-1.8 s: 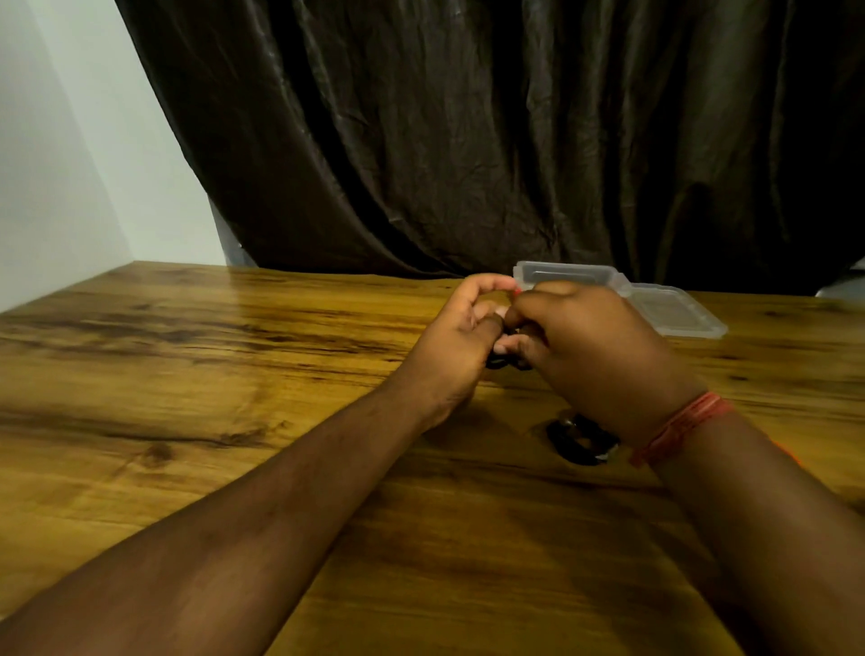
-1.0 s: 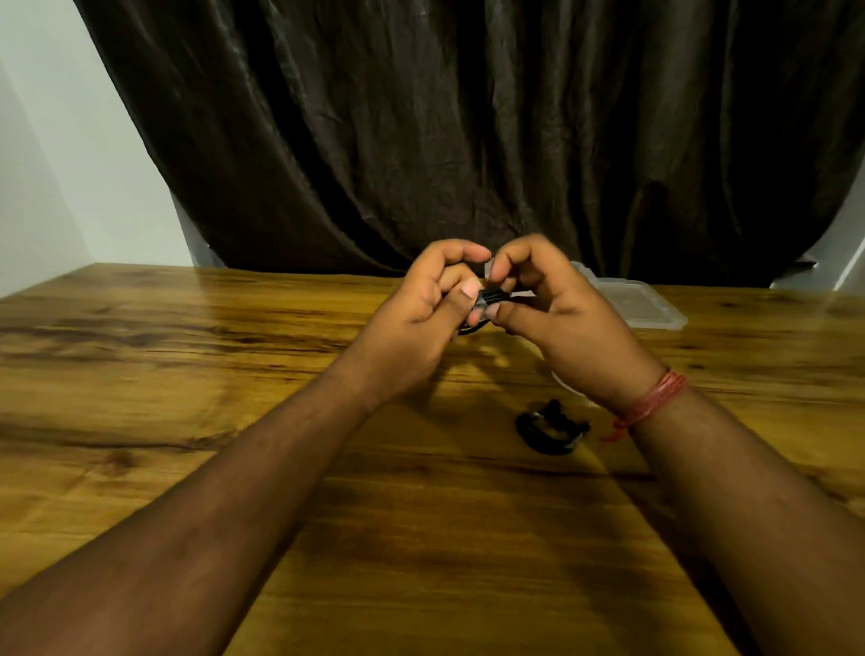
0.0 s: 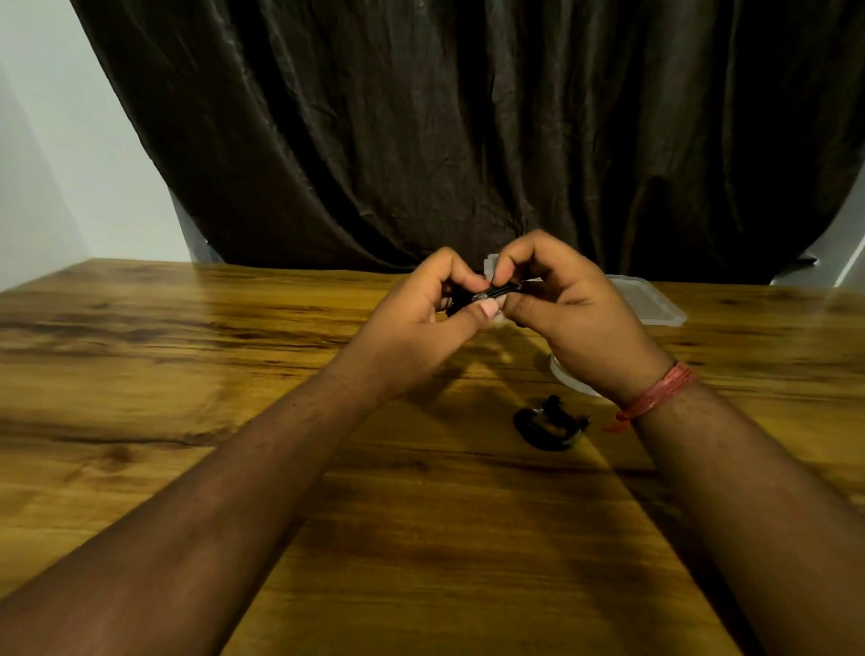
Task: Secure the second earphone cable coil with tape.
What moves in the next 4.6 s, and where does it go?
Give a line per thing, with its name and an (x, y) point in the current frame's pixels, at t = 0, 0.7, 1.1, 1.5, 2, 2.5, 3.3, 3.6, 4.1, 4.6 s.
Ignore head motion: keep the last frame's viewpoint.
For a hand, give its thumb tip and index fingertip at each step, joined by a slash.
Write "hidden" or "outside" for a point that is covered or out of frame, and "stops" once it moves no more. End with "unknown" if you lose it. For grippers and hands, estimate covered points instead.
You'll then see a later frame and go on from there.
black coiled earphones: (480, 298) (487, 302) (497, 303) (491, 322) (495, 341) (500, 350) (502, 352) (504, 354) (493, 345) (484, 352)
left hand: (500, 306)/(492, 294) (485, 310)/(483, 295) (491, 304)/(483, 293) (485, 301)/(477, 288) (480, 329)/(493, 315) (495, 338)/(499, 327) (497, 339)/(506, 327) (497, 336)/(509, 326) (499, 323)/(493, 318) (489, 323)/(475, 315)
right hand: (497, 301)/(496, 285) (501, 303)/(495, 279) (498, 304)/(494, 276) (505, 281)/(480, 280) (498, 307)/(486, 308) (510, 281)/(504, 301) (503, 299)/(508, 318) (502, 299)/(507, 329) (499, 291)/(502, 316) (489, 305)/(487, 316)

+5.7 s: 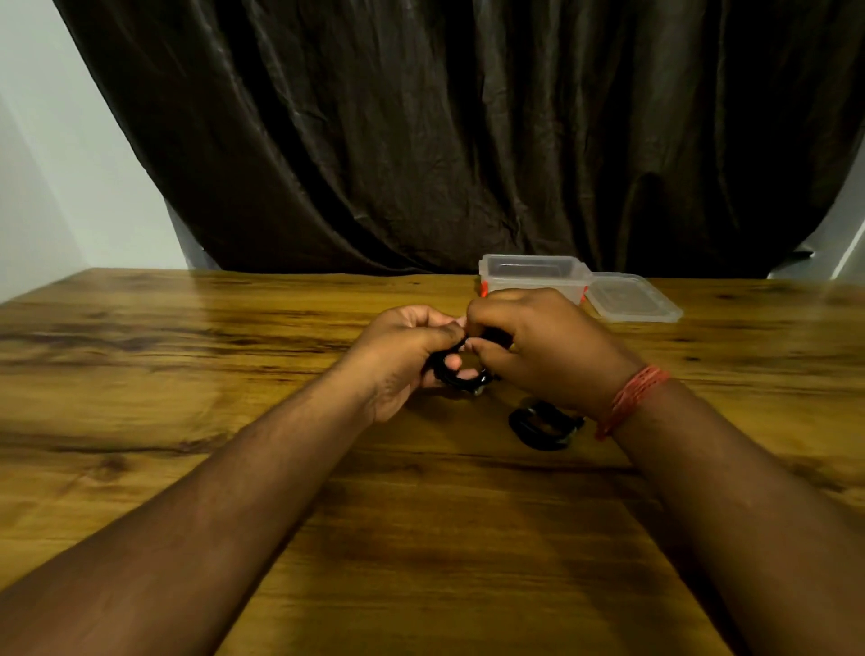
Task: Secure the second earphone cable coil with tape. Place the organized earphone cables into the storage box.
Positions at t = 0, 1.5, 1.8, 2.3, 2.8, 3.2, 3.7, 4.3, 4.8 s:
black coiled earphones: (468, 363) (444, 412) (444, 412) (444, 412) (444, 412) (444, 412) (444, 412) (438, 406) (512, 248)
left hand: (464, 329)/(464, 329) (448, 327)/(437, 345) (457, 334)/(446, 334) (438, 327)/(439, 321) (436, 348)/(419, 333) (451, 369)/(424, 343) (481, 341)/(457, 307) (449, 379)/(428, 404) (492, 250)/(487, 247)
right hand: (468, 344)/(472, 342) (492, 342)/(494, 346) (497, 342)/(507, 329) (503, 320)/(507, 307) (501, 330)/(535, 304) (523, 349)/(555, 308) (506, 344)/(533, 309) (452, 393)/(464, 393) (506, 242)/(517, 242)

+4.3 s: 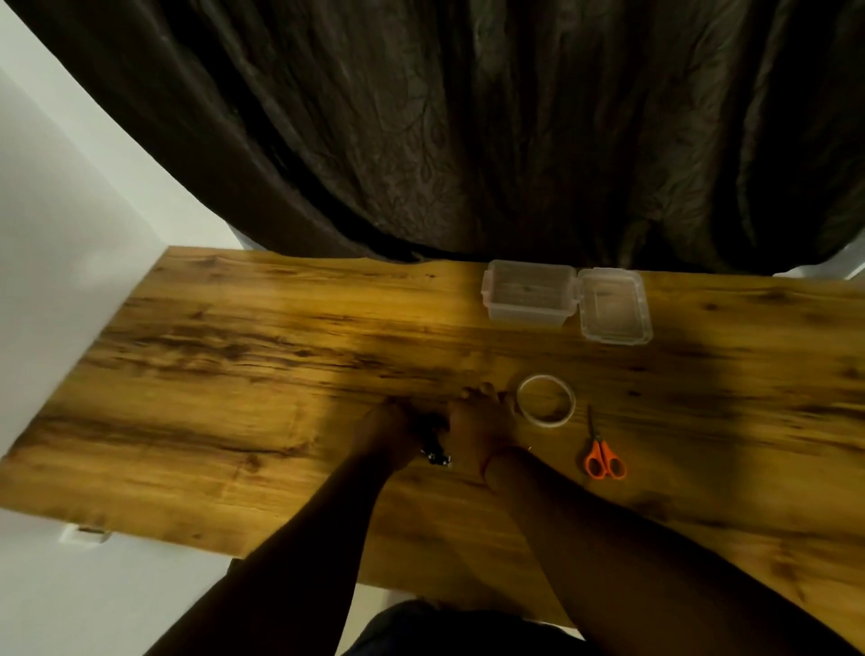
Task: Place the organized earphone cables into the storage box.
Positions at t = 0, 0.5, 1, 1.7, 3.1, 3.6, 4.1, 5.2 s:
black coiled earphones: (431, 440) (493, 326) (515, 284) (505, 294) (509, 286) hidden hidden (516, 284)
black coiled earphones: (497, 454) (497, 454) (497, 454) (497, 454) (494, 442) (541, 305) (541, 286) (546, 296)
left hand: (439, 424)/(427, 432) (480, 317)/(476, 315) (502, 273)/(498, 271) (482, 295)/(487, 285) (476, 439)/(481, 428) (529, 286)/(533, 282) (524, 274)/(523, 278) (492, 278)/(503, 277)
right hand: (441, 430)/(453, 417) (490, 315)/(501, 313) (520, 284)/(521, 282) (516, 293)/(525, 287) (501, 435)/(501, 404) (556, 298)/(555, 290) (559, 275)/(557, 276) (591, 277)/(591, 272)

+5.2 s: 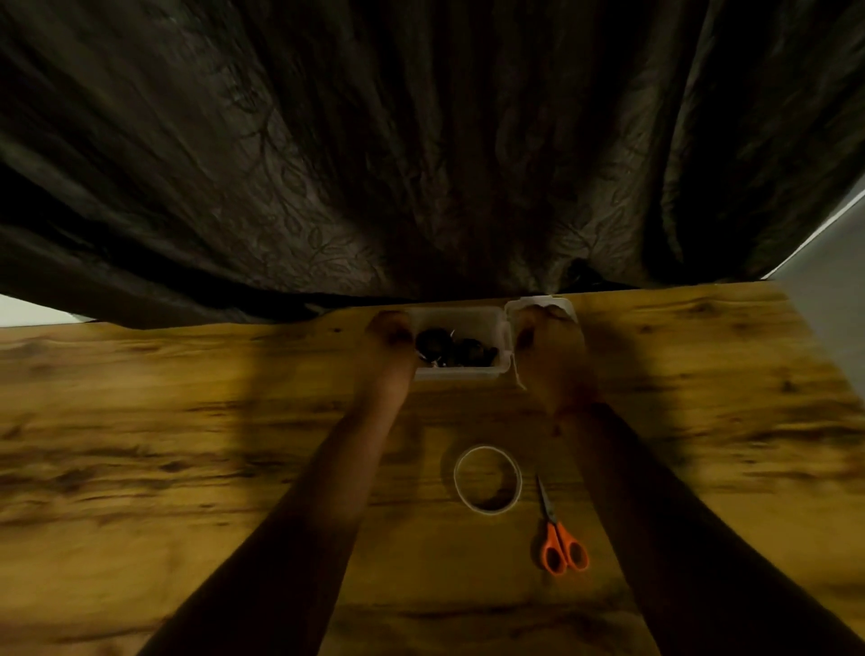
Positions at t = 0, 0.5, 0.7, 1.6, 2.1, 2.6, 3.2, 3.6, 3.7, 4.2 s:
black coiled earphones: (434, 345) (416, 368) (398, 395) stops
black coiled earphones: (472, 353) (457, 376) (442, 401) stops
clear plastic storage box: (457, 341) (437, 366) (417, 393) stops
clear plastic lid: (546, 325) (546, 325) (546, 325) (546, 338) (451, 359) (415, 382) (415, 394) stops
left hand: (405, 339)/(417, 337) (390, 392)/(384, 365) (371, 432)/(362, 399) (368, 395)/(359, 396) (366, 389)/(353, 356) (357, 386)/(347, 366) (369, 409)/(356, 386) (374, 412)/(360, 389) (375, 407)/(351, 382) (496, 571)/(502, 511)
right hand: (519, 328)/(519, 318) (493, 384)/(489, 374) (477, 411)/(476, 397) (559, 407)/(553, 382) (527, 356)/(521, 351) (477, 370)/(479, 369) (472, 390)/(476, 379) (465, 389)/(475, 383) (466, 387)/(481, 379) (545, 584)/(553, 543)

